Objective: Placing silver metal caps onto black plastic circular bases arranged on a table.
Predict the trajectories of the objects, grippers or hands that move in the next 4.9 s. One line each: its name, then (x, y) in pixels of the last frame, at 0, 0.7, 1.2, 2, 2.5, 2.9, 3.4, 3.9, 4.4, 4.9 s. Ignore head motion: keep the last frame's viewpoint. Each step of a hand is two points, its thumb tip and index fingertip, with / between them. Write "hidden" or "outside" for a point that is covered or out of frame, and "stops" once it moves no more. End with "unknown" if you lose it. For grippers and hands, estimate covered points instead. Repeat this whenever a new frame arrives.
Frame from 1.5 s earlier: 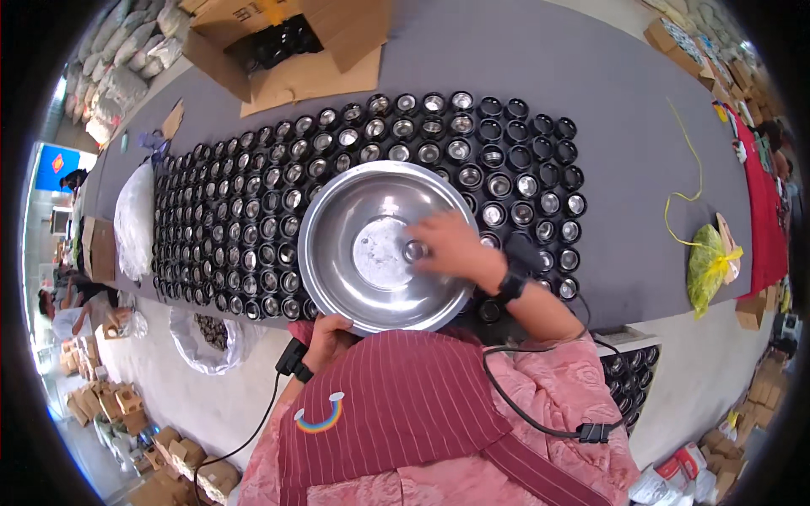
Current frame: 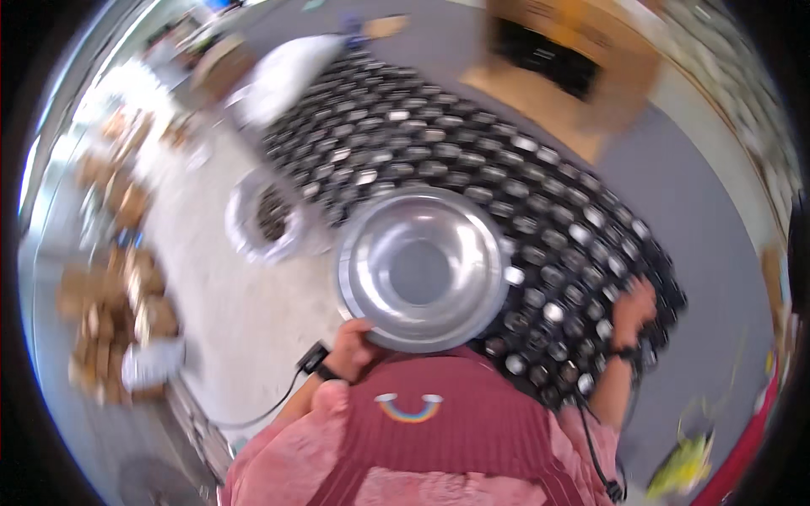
large steel bowl: (421, 269) (275, 264) (229, 289) (269, 228) (271, 243) (286, 232) (299, 215) (283, 217) (283, 226) (259, 224)
heap of silver metal caps: hidden hidden hidden hidden hidden hidden (300, 202) (280, 213) (281, 225) (258, 220)
left hand: (369, 323)/(394, 313) (261, 321)/(274, 303) (232, 337)/(241, 321) (234, 236)/(218, 231) (242, 237)/(226, 230) (243, 225)/(240, 226) (236, 219)/(236, 218) (232, 216)/(232, 218) (233, 223)/(232, 222) (222, 251)/(219, 246)
right hand: (629, 295)/(635, 279) (315, 272)/(318, 253) (244, 276)/(247, 278) (275, 230)/(280, 230) (279, 244)/(282, 246) (288, 238)/(294, 238) (302, 220)/(307, 220) (289, 223)/(294, 222) (298, 242)/(298, 239) (275, 239)/(278, 234)

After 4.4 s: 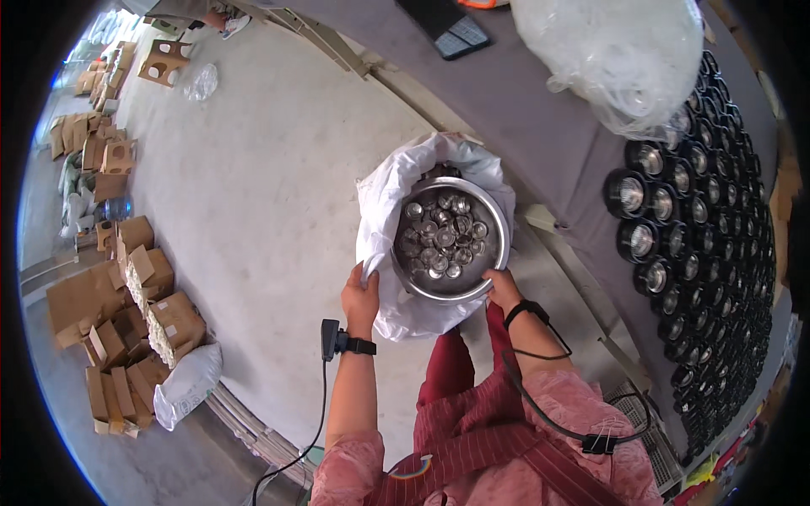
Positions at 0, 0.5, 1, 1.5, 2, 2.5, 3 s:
large steel bowl: (448, 239) (464, 289) (519, 368) (645, 420) (705, 438) (719, 434) (730, 422)
white sack of metal caps: (430, 228) (432, 208) stops
heap of silver metal caps: (442, 235) (459, 281) (517, 369) (641, 422) (705, 438) (719, 432) (728, 424)
left hand: (379, 270)/(366, 258) (396, 368)/(366, 339) (439, 415)/(448, 390) (538, 423)/(542, 409) (668, 466)/(684, 440) (698, 448)/(710, 426) (705, 445)/(715, 420)
right hand: (487, 280)/(485, 274) (517, 337)/(513, 319) (520, 448)/(526, 439) (620, 493)/(631, 464) (696, 482)/(713, 475) (708, 458)/(722, 450) (723, 470)/(733, 458)

